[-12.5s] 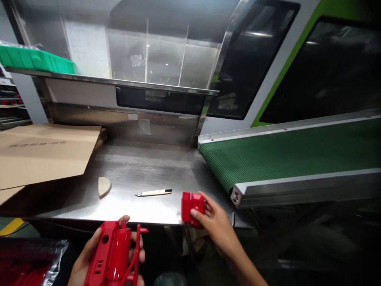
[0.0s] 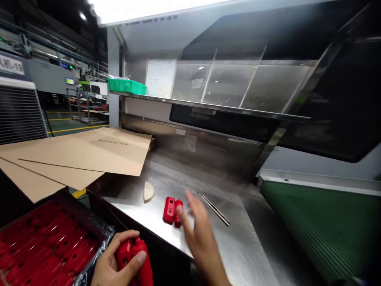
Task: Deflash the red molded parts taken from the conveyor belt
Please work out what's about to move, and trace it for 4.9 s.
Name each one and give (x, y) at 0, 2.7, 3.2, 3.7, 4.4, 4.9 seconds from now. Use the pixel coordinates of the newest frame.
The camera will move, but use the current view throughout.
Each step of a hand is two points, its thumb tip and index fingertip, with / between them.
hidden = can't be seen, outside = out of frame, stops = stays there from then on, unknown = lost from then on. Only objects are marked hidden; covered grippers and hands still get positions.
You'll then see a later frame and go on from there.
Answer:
red molded plastic part: hidden hidden outside (214, 270) (221, 241) (221, 241)
red molded plastic part: (173, 211) (173, 211) (173, 211) (173, 211) (185, 275) (158, 274)
beige half-round pad: (148, 191) hidden hidden outside outside outside

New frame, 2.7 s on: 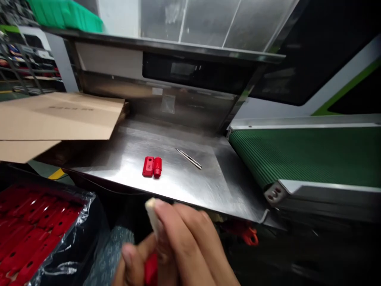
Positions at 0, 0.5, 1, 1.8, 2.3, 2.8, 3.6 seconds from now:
red molded plastic part: hidden (163, 242) (189, 202) (196, 181) stops
red molded plastic part: (152, 167) (152, 167) (152, 167) (164, 212) (140, 217) (133, 204) (142, 209)
beige half-round pad: hidden hidden (216, 235) (212, 232) (190, 233) (161, 234) hidden

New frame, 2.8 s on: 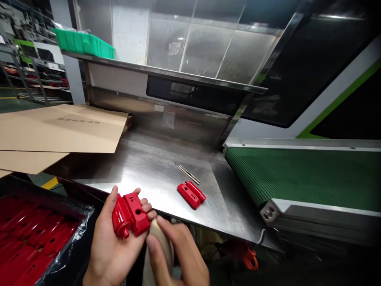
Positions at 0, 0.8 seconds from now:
red molded plastic part: (130, 215) (140, 221)
left hand: (123, 191)/(137, 189) (141, 194)/(147, 191)
right hand: (151, 225)/(151, 208) (164, 234)/(160, 226)

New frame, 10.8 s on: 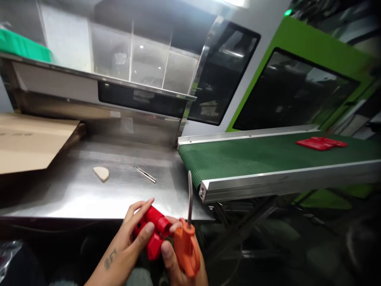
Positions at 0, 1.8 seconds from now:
red molded plastic part: (152, 230) (102, 242)
left hand: (151, 222)/(155, 202) (70, 229)/(110, 213)

